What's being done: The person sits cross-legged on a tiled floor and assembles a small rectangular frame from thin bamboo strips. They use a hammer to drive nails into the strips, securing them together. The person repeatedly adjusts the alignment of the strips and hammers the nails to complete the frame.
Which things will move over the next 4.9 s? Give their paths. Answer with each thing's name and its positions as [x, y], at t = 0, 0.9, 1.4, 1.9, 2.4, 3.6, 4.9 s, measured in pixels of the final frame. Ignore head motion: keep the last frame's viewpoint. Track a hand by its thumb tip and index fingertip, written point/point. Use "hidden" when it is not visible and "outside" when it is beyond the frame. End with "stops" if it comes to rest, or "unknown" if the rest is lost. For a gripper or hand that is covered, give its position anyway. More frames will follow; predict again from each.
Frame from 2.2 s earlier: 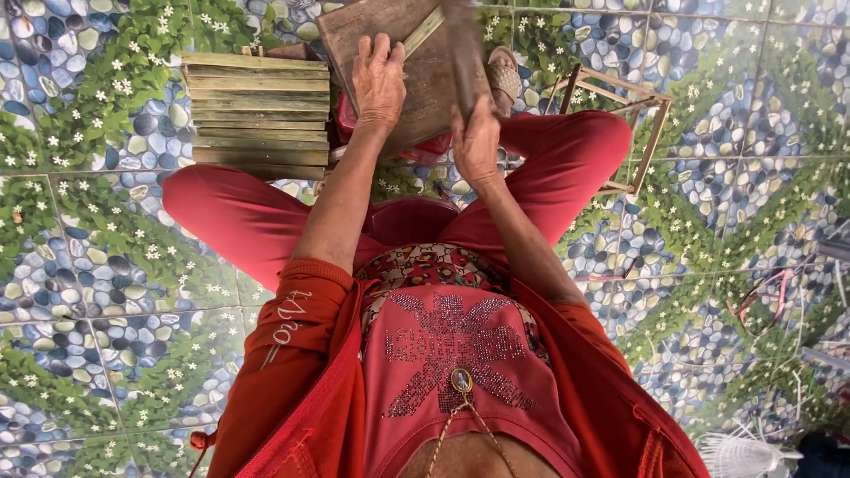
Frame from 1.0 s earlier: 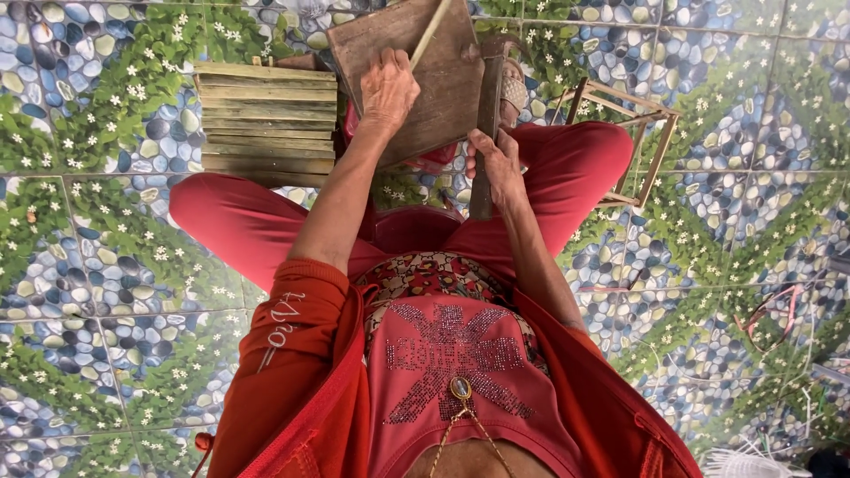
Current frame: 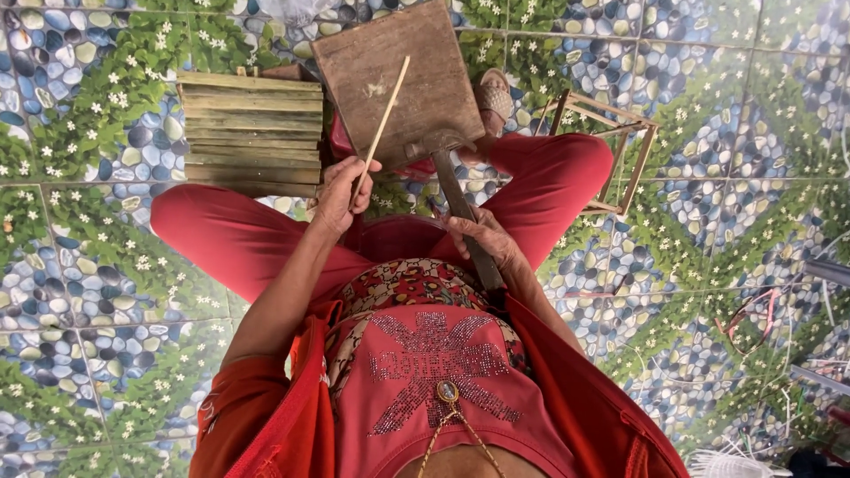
claw hammer: [457, 199] [453, 187] [405, 140] [429, 76] [414, 79] [414, 79] [423, 80]
single thin bamboo strip: [382, 126] [314, 111] [245, 128] [353, 123] [345, 128] [375, 125] [440, 73]
bamboo slat panel: [252, 133] [252, 133] [252, 133] [252, 133] [252, 133] [238, 116] [172, 101]
left hand: [361, 164]/[376, 166] [310, 174]/[321, 167] [266, 189]/[266, 176] [343, 188]/[350, 182] [365, 181]/[367, 179] [245, 155]/[244, 170] [173, 136]/[156, 143]
right hand: [446, 217]/[453, 231] [440, 222]/[455, 218] [399, 182]/[410, 162] [425, 110]/[444, 80] [338, 177]/[334, 163] [372, 166]/[369, 158] [422, 137]/[460, 122]

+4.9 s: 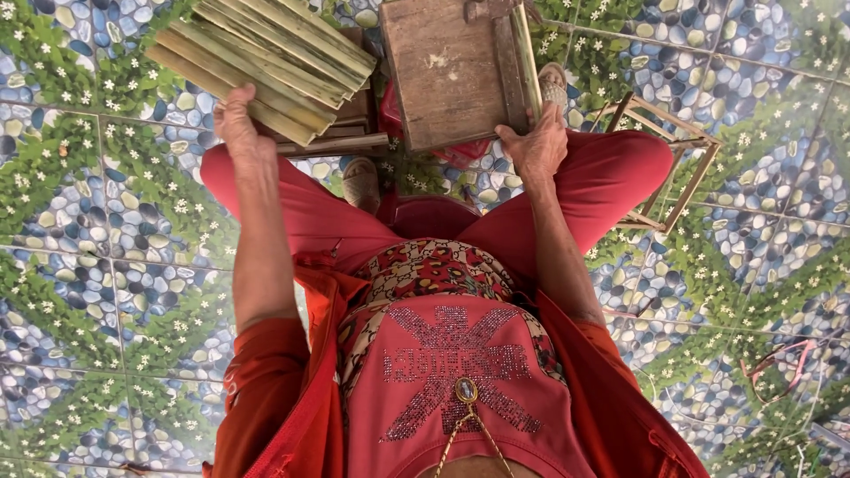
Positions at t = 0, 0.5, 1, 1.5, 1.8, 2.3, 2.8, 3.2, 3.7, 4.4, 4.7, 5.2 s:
claw hammer: [510, 69] [559, 74] [633, 121] [600, 118] [546, 82] [497, 48] [490, 58] [498, 52] [498, 52] [484, 52] [579, 42] [598, 25]
single thin bamboo strip: [527, 64] [581, 67] [663, 110] [617, 115] [544, 69] [487, 37] [491, 44] [542, 48] [519, 76] [379, 46] [386, 29] [380, 17]
bamboo slat panel: [263, 56] [342, 68] [475, 69] [485, 60] [483, 64] [495, 51] [495, 47] [486, 52] [480, 49] [480, 49] [480, 49] [475, 57]
left hand: [256, 91]/[238, 95] [283, 79]/[257, 68] [438, 45]/[432, 28] [458, 18]/outside [444, 15]/outside [421, 32]/outside [465, 102]/[467, 56] [464, 102]/[461, 54] [493, 115]/[491, 84] [401, 115]/[390, 102] [400, 83]/[390, 74] [396, 70]/[384, 55]
right hand: [494, 128]/[538, 118] [544, 112]/[557, 118] [603, 167]/[614, 162] [577, 174]/[591, 167] [537, 139]/[555, 123] [481, 104]/[510, 94] [475, 105]/[504, 94] [546, 110]/[529, 107] [511, 121]/[502, 98] [481, 110]/[488, 87] [536, 91]/[567, 57] [569, 45]/[585, 20]

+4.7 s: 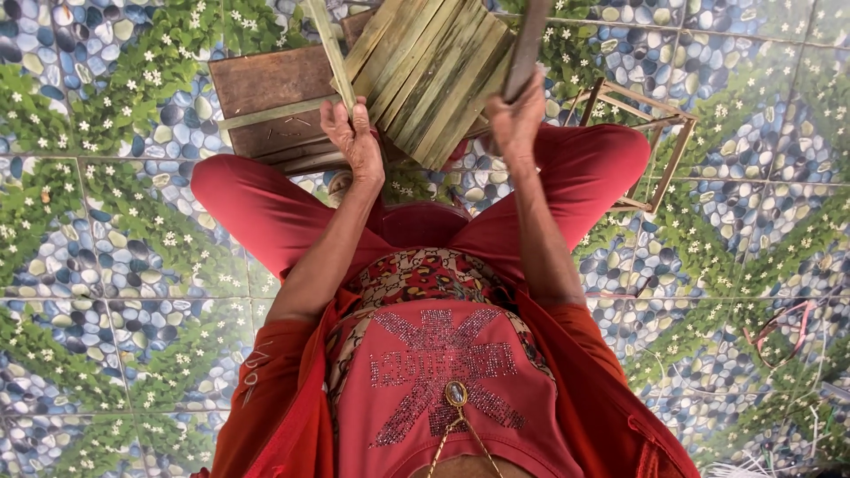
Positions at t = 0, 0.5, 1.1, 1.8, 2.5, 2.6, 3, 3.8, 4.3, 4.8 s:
claw hammer: [526, 50] [541, 33] [548, 41] [585, 53] [552, 56] stops
single thin bamboo strip: [335, 56] [327, 44] [334, 28] [455, 96] [465, 115] [465, 115] [462, 116] [451, 119] stops
left hand: [356, 107]/[346, 99] [351, 95]/[337, 81] [342, 55]/[337, 45] [402, 136]/[411, 137] [427, 148]/[431, 158] [429, 150]/[430, 162] [428, 151]/[419, 151] [393, 168]/[389, 161] [394, 161]/[390, 156] [396, 159]/[394, 155]
right hand: [492, 102]/[518, 66] [516, 55]/[529, 27] [506, 69]/[522, 48] [541, 81]/[561, 65] [512, 93]/[531, 81] [512, 89]/[529, 81] [512, 84]/[531, 76] stops

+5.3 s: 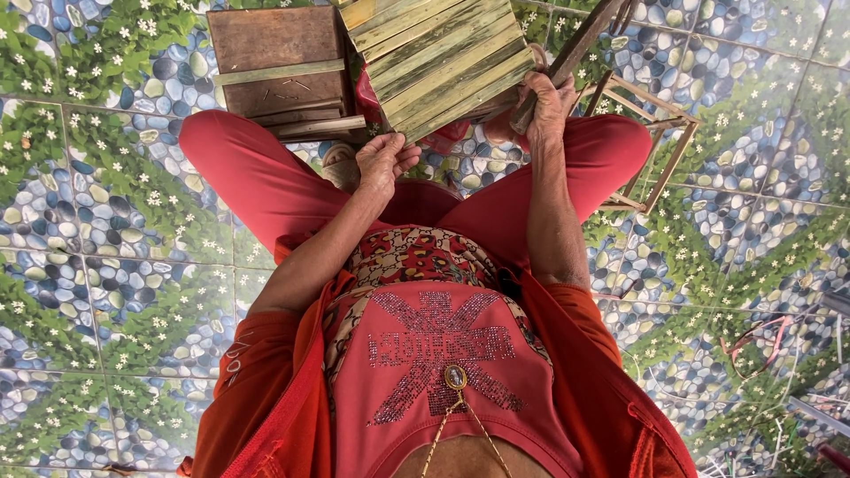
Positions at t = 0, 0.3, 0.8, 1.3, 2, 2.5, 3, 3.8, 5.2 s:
claw hammer: [572, 52] [573, 53] [573, 54] [582, 46] [576, 41] [575, 39] [576, 37] [573, 42] [502, 149]
left hand: [403, 135]/[404, 136] [404, 134]/[405, 137] [410, 133]/[407, 139] [409, 135]/[405, 140] [409, 137]/[405, 142] [418, 136]/[403, 147] [416, 128]/[411, 138] [420, 127]/[416, 127] [421, 121]/[419, 125]
right hand: [530, 74]/[550, 65] [531, 74]/[552, 71] [530, 73]/[554, 73] [535, 62]/[560, 55] [527, 61]/[548, 52] [527, 57]/[546, 49] [528, 56]/[548, 46] [529, 59]/[550, 50] [499, 208]/[519, 181]

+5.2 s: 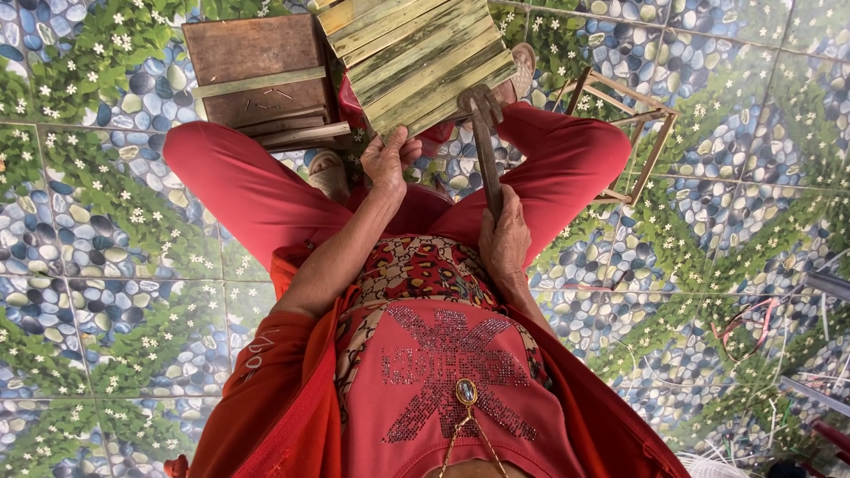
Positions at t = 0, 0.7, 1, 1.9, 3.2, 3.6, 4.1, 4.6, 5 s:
claw hammer: [485, 153] [507, 137] [486, 145] [501, 141] [488, 149] stops
left hand: [403, 129]/[402, 133] [402, 125]/[400, 128] [402, 125]/[400, 129] [400, 122]/[400, 129] [399, 127]/[401, 139] [398, 153]/[394, 170] [379, 127]/[442, 96] [392, 120]/[444, 93] [391, 122]/[440, 94]
right hand: [485, 211]/[504, 183] [499, 200]/[520, 173] [490, 205]/[506, 177] stops

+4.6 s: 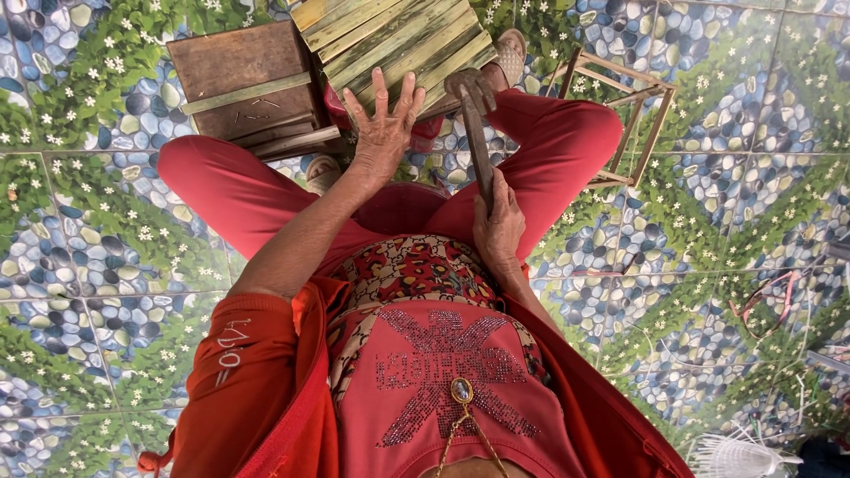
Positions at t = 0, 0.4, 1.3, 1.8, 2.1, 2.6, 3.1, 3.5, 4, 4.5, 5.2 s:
claw hammer: [477, 137] [475, 137] [478, 138] [477, 140] [511, 125] [513, 136] [510, 130] [487, 125] [502, 122] [495, 136] [510, 126]
left hand: [374, 118]/[425, 87] [374, 120]/[421, 88] [379, 119]/[423, 90] [388, 115]/[425, 90] [389, 121]/[423, 91] [382, 125]/[421, 92] [391, 121]/[418, 88] [394, 119]/[418, 89] [393, 119]/[419, 89] [389, 118]/[420, 88] [386, 120]/[417, 88]
right hand: [480, 199]/[498, 168] [480, 199]/[496, 167] [482, 201]/[500, 170] [485, 203]/[499, 171] [502, 189]/[531, 163] [507, 194]/[526, 173] [496, 185]/[522, 162] [484, 186]/[503, 162] [501, 186]/[520, 165] [487, 199]/[502, 183] [493, 187]/[516, 167]

